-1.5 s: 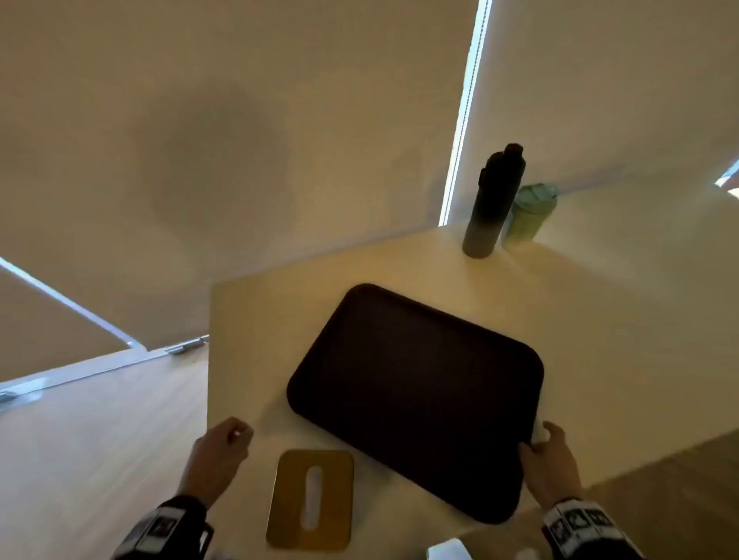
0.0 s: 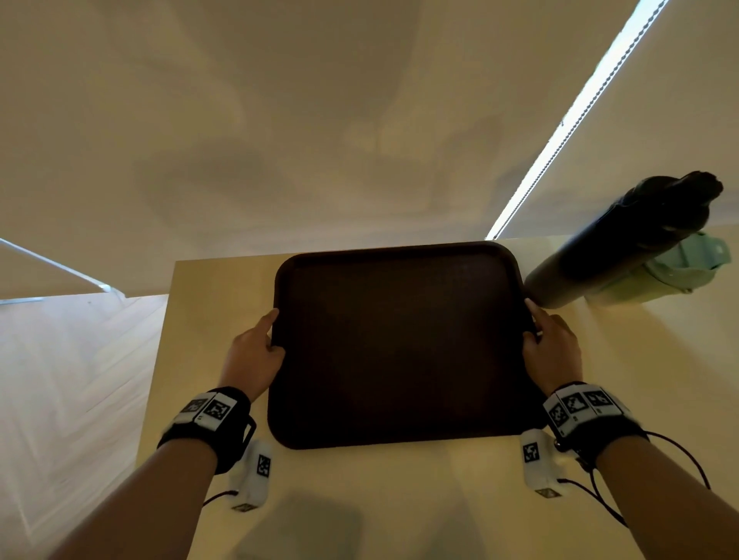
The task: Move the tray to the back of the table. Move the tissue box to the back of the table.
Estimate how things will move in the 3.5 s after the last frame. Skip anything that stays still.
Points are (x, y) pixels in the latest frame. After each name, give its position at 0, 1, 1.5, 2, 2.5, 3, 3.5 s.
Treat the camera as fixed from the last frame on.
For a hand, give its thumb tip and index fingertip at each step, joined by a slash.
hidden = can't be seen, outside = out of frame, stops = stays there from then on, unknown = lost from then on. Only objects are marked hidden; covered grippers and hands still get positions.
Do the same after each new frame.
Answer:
dark brown plastic tray: (404, 344) (412, 329) stops
tissue box with wooden slotted lid: outside outside outside (209, 528) (170, 316) (181, 280) (179, 279)
left hand: (277, 349)/(278, 306) (237, 411)/(243, 395) outside (159, 518)/(169, 508) (137, 303)/(154, 304) (151, 271)/(164, 273) (140, 268)/(155, 266)
right hand: (530, 335)/(528, 300) (477, 377)/(483, 348) outside (255, 492)/(262, 464) (207, 297)/(220, 290) (216, 269)/(222, 264) (206, 290)/(225, 281)

